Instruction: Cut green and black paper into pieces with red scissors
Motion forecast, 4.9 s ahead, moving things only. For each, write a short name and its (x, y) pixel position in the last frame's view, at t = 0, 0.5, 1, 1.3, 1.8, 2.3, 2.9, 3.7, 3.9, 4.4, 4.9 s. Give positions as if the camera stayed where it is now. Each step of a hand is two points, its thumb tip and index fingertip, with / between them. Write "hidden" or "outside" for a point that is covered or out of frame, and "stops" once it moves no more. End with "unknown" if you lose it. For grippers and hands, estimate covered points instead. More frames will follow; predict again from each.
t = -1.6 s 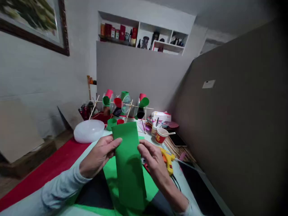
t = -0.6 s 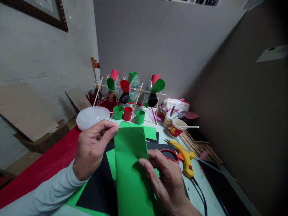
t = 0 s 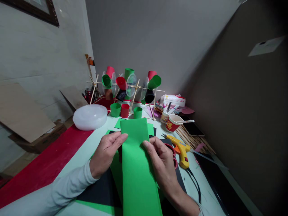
folded green paper strip: (138, 165) (147, 170) (154, 160) (157, 156) (153, 157) (139, 170) (156, 154) (128, 145) (120, 136) (109, 131) (110, 128)
left hand: (129, 134)/(118, 147) (145, 156)/(132, 169) (150, 173)/(135, 187) (147, 175)/(135, 184) (146, 160)/(145, 167) (145, 160)/(145, 159) (141, 185)/(124, 184) (126, 132)/(125, 132) (116, 124)/(114, 129) (132, 141)/(122, 165) (119, 132)/(113, 152)
right hand: (144, 141)/(148, 153) (152, 132)/(150, 135) (160, 129)/(159, 131) (166, 126)/(165, 130) (165, 127)/(163, 130) (158, 132)/(157, 135) (172, 122)/(170, 125) (142, 144)/(138, 142) (133, 156)/(131, 152) (135, 150)/(135, 142) (131, 150)/(130, 171)

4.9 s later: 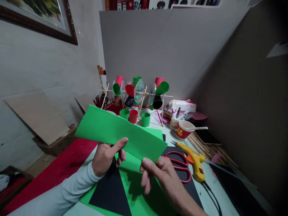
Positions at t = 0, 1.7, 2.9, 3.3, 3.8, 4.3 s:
folded green paper strip: (121, 133) (118, 135) (132, 147) (133, 149) (130, 147) (117, 129)
left hand: (129, 138)/(123, 158) (128, 143)/(125, 147) (138, 148)/(136, 137) (140, 150)/(139, 141) (141, 151)/(139, 151) (127, 131)/(123, 128)
right hand: (141, 156)/(140, 178) (156, 151)/(154, 155) (150, 156)/(151, 165) (149, 157)/(149, 165) (144, 161)/(148, 164) (149, 156)/(150, 163)

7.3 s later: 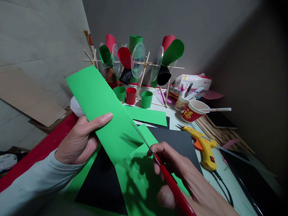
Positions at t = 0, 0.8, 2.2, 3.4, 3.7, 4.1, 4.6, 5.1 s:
folded green paper strip: (104, 113) (107, 114) (112, 120) (108, 118) (110, 119) (110, 118) (118, 125) (107, 118)
red-handled scissors: (161, 166) (162, 163) (162, 163) (166, 170) (168, 172) (167, 170) (177, 155) (162, 167)
left hand: (116, 111)/(113, 98) (118, 113)/(115, 99) (120, 116)/(120, 108) (115, 116)/(113, 101) (118, 117)/(116, 102) (119, 116)/(117, 102) (125, 122)/(127, 115) (115, 115)/(119, 108)
right hand: (148, 191)/(152, 171) (148, 179)/(152, 167) (150, 169)/(153, 169) unknown

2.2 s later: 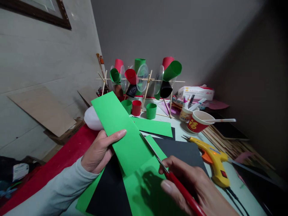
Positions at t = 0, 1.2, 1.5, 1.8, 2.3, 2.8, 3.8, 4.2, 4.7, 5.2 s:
folded green paper strip: (122, 132) (118, 130) (120, 130) (120, 130) (127, 136) (117, 129) (121, 132) (124, 136) (111, 125) (107, 122)
red-handled scissors: (167, 173) (172, 180) (173, 182) (172, 180) (180, 165) (168, 177) (169, 176) (169, 177) (168, 188) (166, 180)
left hand: (128, 129)/(128, 121) (124, 128)/(122, 114) (127, 129)/(125, 115) (127, 129)/(125, 115) (133, 134)/(135, 127) (124, 127)/(127, 120) (131, 132)/(132, 120) (130, 133)/(131, 122) (122, 126)/(125, 118) (119, 123)/(122, 117)

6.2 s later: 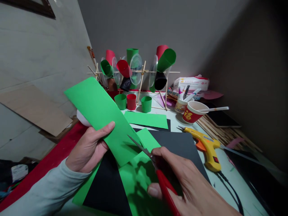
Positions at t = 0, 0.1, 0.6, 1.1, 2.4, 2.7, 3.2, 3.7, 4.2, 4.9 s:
folded green paper strip: (104, 120) (103, 120) (104, 121) (105, 120) (122, 138) (122, 139) (118, 136) (119, 140) (120, 142) (121, 140)
red-handled scissors: (157, 169) (157, 170) (157, 168) (158, 169) (157, 167) (155, 166) (156, 166) (157, 165) stops
left hand: (117, 122)/(118, 112) (117, 123)/(118, 112) (119, 123)/(120, 114) (118, 123)/(120, 115) (131, 135)/(133, 125) (130, 134)/(132, 126) (130, 135)/(128, 123) (130, 133)/(129, 126) (130, 134)/(128, 124) (125, 129)/(124, 121)
right hand: (152, 179)/(152, 170) (152, 180)/(153, 173) (151, 176)/(153, 174) (148, 176)/(148, 164) (154, 178)/(147, 162) (153, 172)/(146, 166) (153, 175)/(146, 163) (153, 172)/(146, 163) (160, 172)/(153, 177) (160, 174)/(149, 161)

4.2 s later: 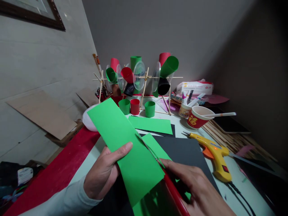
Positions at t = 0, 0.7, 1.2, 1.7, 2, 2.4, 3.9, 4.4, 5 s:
folded green paper strip: (125, 148) (126, 147) (126, 148) (128, 152) (128, 153) (134, 159) (133, 163) (135, 164) (135, 165)
left hand: (135, 140)/(133, 130) (130, 135)/(129, 126) (130, 135)/(130, 128) (130, 137)/(130, 131) (131, 138)/(132, 131) (136, 142)/(136, 136) (129, 135)/(130, 129) (133, 137)/(133, 130) (134, 139)/(135, 135)
right hand: (166, 182)/(160, 186) (166, 184)/(154, 169) (168, 179)/(158, 181) unknown

